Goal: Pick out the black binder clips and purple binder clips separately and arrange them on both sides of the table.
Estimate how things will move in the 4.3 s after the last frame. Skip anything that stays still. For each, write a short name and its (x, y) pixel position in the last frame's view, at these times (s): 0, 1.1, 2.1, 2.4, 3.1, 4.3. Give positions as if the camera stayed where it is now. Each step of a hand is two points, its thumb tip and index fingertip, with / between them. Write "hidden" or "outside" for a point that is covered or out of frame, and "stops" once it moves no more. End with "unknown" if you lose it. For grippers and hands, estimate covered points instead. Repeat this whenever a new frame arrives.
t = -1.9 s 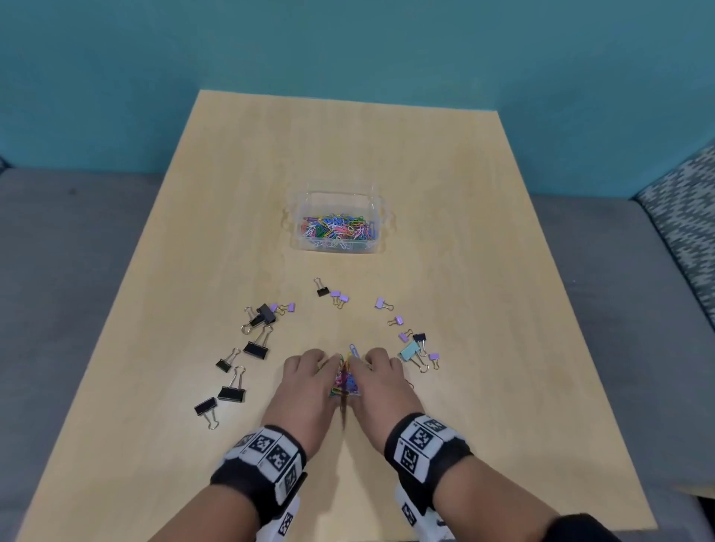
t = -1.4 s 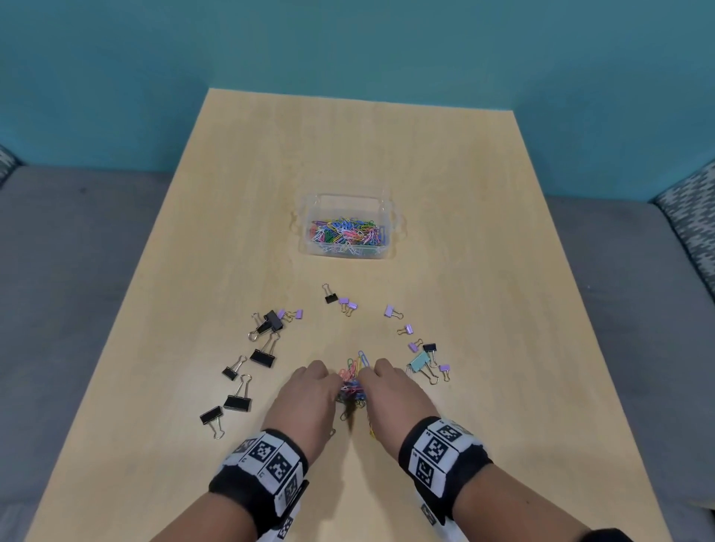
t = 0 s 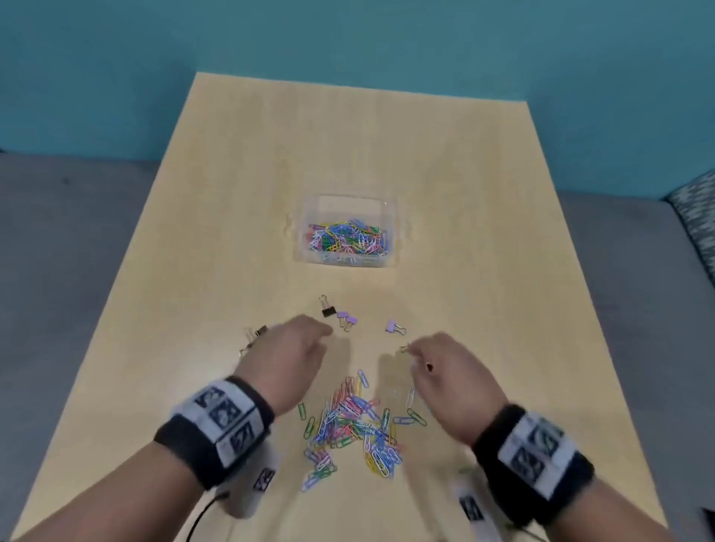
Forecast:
bunch of colorful paper clips: (352, 430) (340, 446) (349, 421) (352, 425) (354, 438) (354, 438)
left hand: (320, 342)/(333, 327) (316, 470)/(326, 444) (313, 433)/(323, 429) (326, 413)/(333, 411) (324, 244)/(325, 242) (303, 486)/(307, 424)
right hand: (417, 368)/(408, 357) (374, 497)/(361, 449) (387, 438)/(369, 417) (387, 423)/(379, 425) (375, 249)/(376, 240) (407, 505)/(406, 438)

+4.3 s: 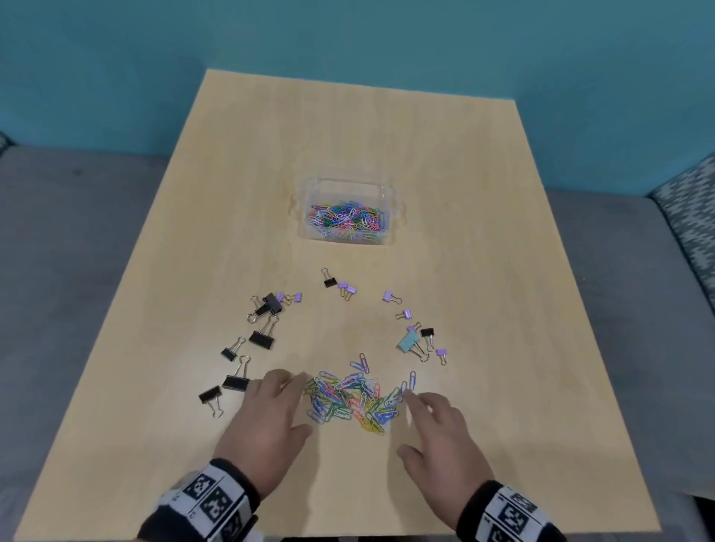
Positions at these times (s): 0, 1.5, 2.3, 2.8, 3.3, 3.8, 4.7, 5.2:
bunch of colorful paper clips: (353, 400) (353, 400) (353, 400) (367, 403) (352, 395) (356, 385) (354, 397) (354, 397)
left hand: (307, 433)/(310, 379) (326, 346)/(327, 343) (315, 259)/(322, 247) (341, 394)/(359, 375) (334, 413)/(335, 359) (332, 379)/(343, 378) (322, 331)/(324, 325) (321, 205)/(330, 196)
right hand: (402, 448)/(401, 391) (388, 352)/(378, 350) (400, 265)/(397, 250) (391, 416)/(382, 375) (369, 426)/(372, 375) (378, 391)/(367, 384) (387, 346)/(390, 340) (375, 196)/(381, 188)

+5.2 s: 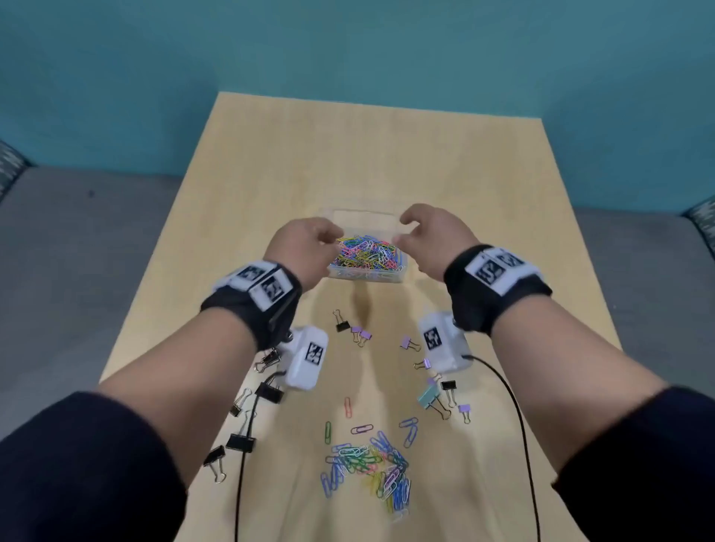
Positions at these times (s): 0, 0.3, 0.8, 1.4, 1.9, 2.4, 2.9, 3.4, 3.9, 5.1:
bunch of colorful paper clips: (368, 464) (368, 464) (373, 471) (370, 434) (372, 434) (368, 436) (370, 437) (371, 432) (370, 445) (372, 447)
left hand: (334, 249)/(344, 239) (331, 411)/(343, 384) (330, 486)/(344, 453) (358, 438)/(365, 426) (355, 418)/(353, 417) (336, 408)/(341, 411) (351, 247)/(349, 232) (344, 460)/(364, 431) (355, 462)/(362, 428) (346, 280)/(338, 280)
right hand: (393, 239)/(399, 228) (418, 435)/(406, 414) (416, 524)/(401, 473) (386, 450)/(378, 433) (395, 424)/(396, 426) (399, 422)/(399, 427) (394, 242)/(396, 225) (408, 482)/(385, 431) (381, 472)/(377, 441) (406, 285)/(413, 287)

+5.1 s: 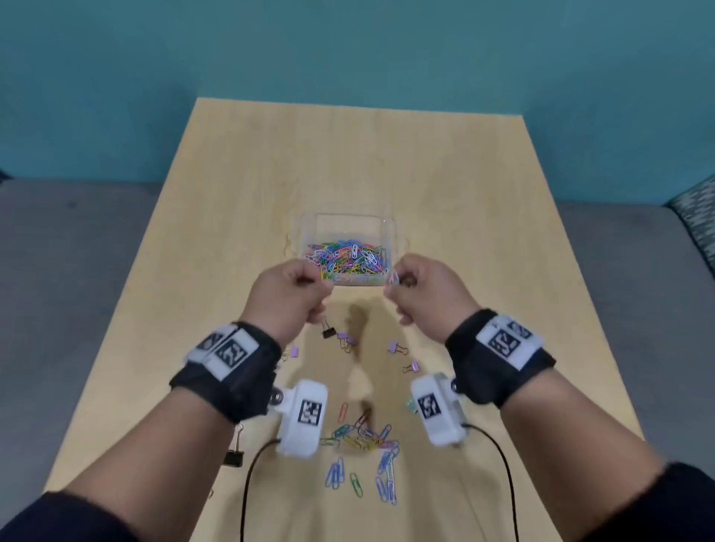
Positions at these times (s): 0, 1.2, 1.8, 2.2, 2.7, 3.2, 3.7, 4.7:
bunch of colorful paper clips: (362, 449) (362, 449) (360, 436) (362, 440) (369, 467) (363, 467) (363, 467) (367, 476)
left hand: (329, 287)/(320, 288) (333, 518)/(328, 452) (336, 445)/(341, 445) (338, 438)/(342, 440) (338, 457)/(340, 463) (328, 253)/(326, 252) (334, 442)/(348, 425) (352, 505)/(346, 461)
right hand: (389, 289)/(396, 292) (410, 523)/(408, 452) (402, 461)/(382, 454) (405, 455)/(381, 442) (403, 463)/(403, 466) (385, 257)/(383, 260) (408, 464)/(385, 451) (396, 522)/(388, 473)

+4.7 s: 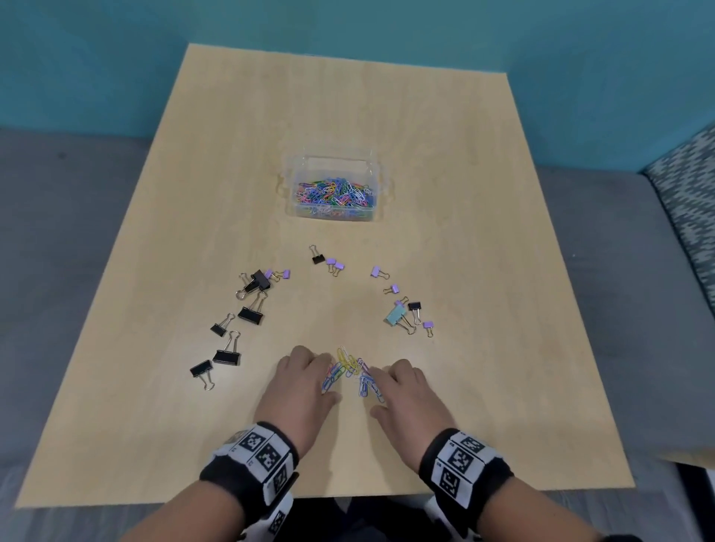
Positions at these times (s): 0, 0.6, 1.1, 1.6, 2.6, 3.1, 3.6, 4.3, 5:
bunch of colorful paper clips: (351, 371) (348, 364) (349, 353) (348, 353) (351, 358) (347, 349) (347, 336) (345, 326) (355, 332)
left hand: (337, 395)/(332, 363) (337, 369)/(339, 342) (338, 348)/(336, 354) (327, 348)/(321, 349) (325, 378)/(311, 356) (333, 351)/(328, 345) (334, 336)/(332, 334) (327, 336)/(332, 337) (322, 180)/(316, 177)
right hand: (375, 408)/(369, 372) (349, 384)/(356, 354) (369, 358)/(364, 356) (385, 348)/(377, 349) (378, 386)/(390, 360) (370, 355)/(369, 354) (362, 339)/(363, 341) (376, 340)/(366, 337) (371, 184)/(375, 185)

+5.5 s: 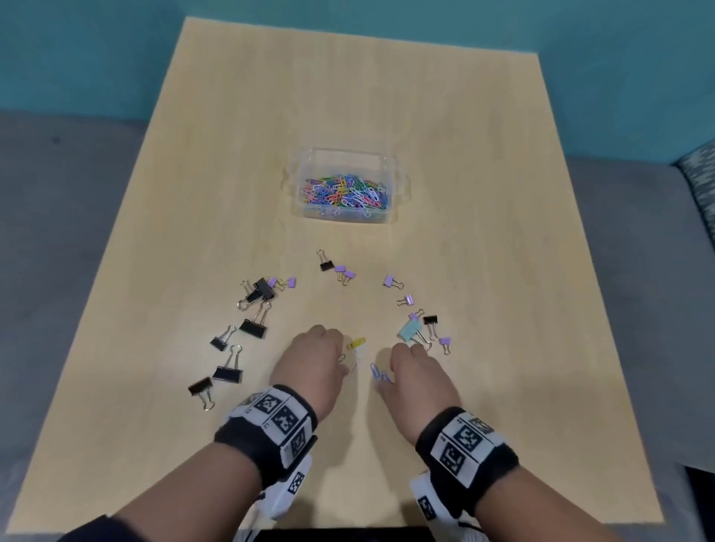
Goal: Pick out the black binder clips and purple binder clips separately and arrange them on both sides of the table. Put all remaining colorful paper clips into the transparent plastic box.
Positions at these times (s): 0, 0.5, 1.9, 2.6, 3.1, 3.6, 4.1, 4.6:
bunch of colorful paper clips: (363, 359) (365, 368) (355, 345) (384, 285) (403, 243) (350, 191) stops
left hand: (344, 358)/(335, 355) (334, 362)/(344, 357) (334, 334)/(336, 335) (331, 329)/(335, 330) (295, 225)/(301, 219) (343, 207)/(344, 204) (348, 356)/(363, 359) (339, 217)/(350, 210)
right hand: (379, 374)/(391, 366) (406, 389)/(392, 382) (364, 348)/(361, 339) (365, 356)/(349, 349) (399, 237)/(395, 224) (412, 166)/(405, 179) (446, 342)/(452, 335) (456, 345)/(450, 337)

